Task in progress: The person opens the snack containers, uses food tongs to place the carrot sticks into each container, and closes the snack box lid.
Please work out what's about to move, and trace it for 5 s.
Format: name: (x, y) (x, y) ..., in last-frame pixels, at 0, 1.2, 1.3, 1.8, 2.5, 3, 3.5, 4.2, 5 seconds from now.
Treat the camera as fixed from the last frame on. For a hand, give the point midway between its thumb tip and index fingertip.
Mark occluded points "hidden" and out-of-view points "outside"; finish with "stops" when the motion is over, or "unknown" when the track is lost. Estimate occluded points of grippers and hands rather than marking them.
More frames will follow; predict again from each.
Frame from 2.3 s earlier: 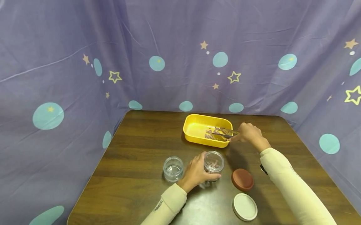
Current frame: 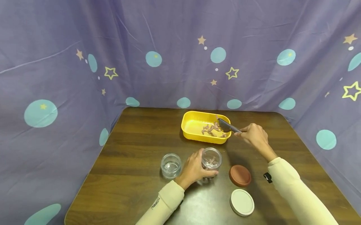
metal food tongs: (233, 129) (235, 156) (235, 156) (235, 144) (232, 129) (226, 132) (223, 132) (224, 133) (231, 131)
bunch of carrot sticks: (220, 126) (210, 153) (211, 156) hidden hidden hidden hidden hidden hidden
right hand: (233, 132) (237, 161) (236, 161) (237, 150) (231, 137) (226, 138) (221, 139) (223, 138) (232, 135)

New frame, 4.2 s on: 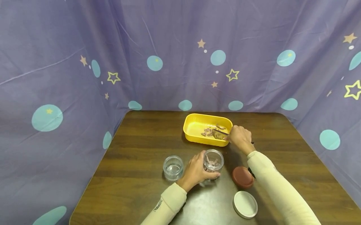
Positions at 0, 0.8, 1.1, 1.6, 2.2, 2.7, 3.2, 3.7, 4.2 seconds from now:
metal food tongs: (226, 134) (232, 133) (233, 145) (233, 158) (237, 152) (231, 147) (232, 141) (234, 136) (229, 130)
small clear glass jar: (173, 168) (173, 168) (173, 168) (173, 168) (173, 168) (173, 168) (173, 168) (175, 166) (182, 164)
bunch of carrot sticks: hidden (219, 132) (215, 144) (213, 158) hidden hidden hidden hidden hidden
left hand: (209, 162) (208, 161) (209, 160) (210, 161) (200, 168) (180, 183) (168, 167) (171, 164) (178, 162)
right hand: (225, 139) (233, 136) (234, 149) (235, 163) (237, 157) (231, 151) (231, 145) (233, 140) (230, 138)

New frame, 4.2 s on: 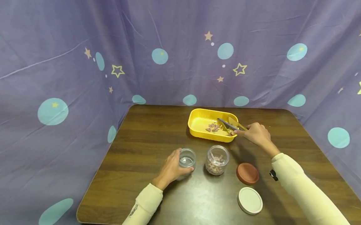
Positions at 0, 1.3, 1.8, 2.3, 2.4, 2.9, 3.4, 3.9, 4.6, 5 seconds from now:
metal food tongs: (236, 127) (220, 127) (222, 127) (224, 127) (224, 127) (230, 127) (232, 124) (220, 132) (204, 148) (205, 150)
bunch of carrot sticks: hidden hidden hidden hidden hidden hidden (219, 125) (204, 133) (187, 154) (188, 155)
right hand: (236, 135) (220, 131) (221, 132) (224, 133) (225, 133) (229, 133) (230, 128) (220, 135) (205, 150) (205, 152)

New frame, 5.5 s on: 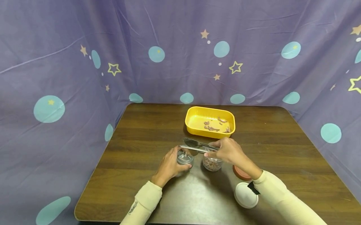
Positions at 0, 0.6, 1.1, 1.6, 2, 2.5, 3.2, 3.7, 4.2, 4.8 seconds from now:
metal food tongs: (203, 147) (210, 138) (224, 125) (223, 125) (220, 126) (222, 125) (223, 126) (230, 121) (225, 122) (206, 138)
bunch of carrot sticks: hidden hidden hidden hidden hidden hidden hidden (219, 123) (211, 124) (189, 140)
right hand: (203, 150) (211, 143) (225, 131) (225, 131) (220, 132) (222, 131) (225, 131) (229, 125) (226, 125) (208, 141)

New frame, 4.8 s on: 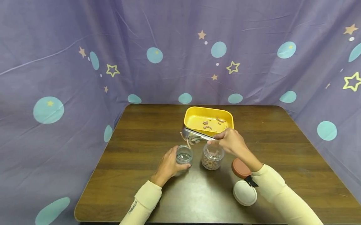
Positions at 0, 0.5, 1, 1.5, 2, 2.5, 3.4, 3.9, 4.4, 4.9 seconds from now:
metal food tongs: (204, 137) (200, 146) (207, 137) (225, 123) (224, 126) (224, 128) (222, 129) (224, 123) (203, 137) (198, 145)
bunch of carrot sticks: (187, 140) (183, 155) (184, 158) (184, 158) (184, 158) (184, 158) (184, 158) (184, 158) (184, 158) hidden
bunch of carrot sticks: hidden hidden hidden hidden hidden hidden hidden (212, 125) (190, 140) (185, 155)
right hand: (206, 140) (201, 149) (209, 141) (226, 126) (226, 132) (223, 131) (223, 134) (223, 127) (205, 140) (200, 148)

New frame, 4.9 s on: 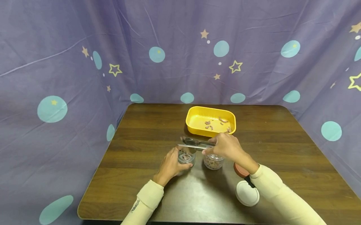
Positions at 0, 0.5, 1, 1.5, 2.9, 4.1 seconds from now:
metal food tongs: (200, 145) (224, 128) (232, 125) (231, 125) (234, 128) (217, 130)
bunch of carrot sticks: hidden hidden hidden hidden (224, 131) (202, 131)
right hand: (202, 148) (227, 135) (234, 130) (233, 129) (235, 133) (216, 132)

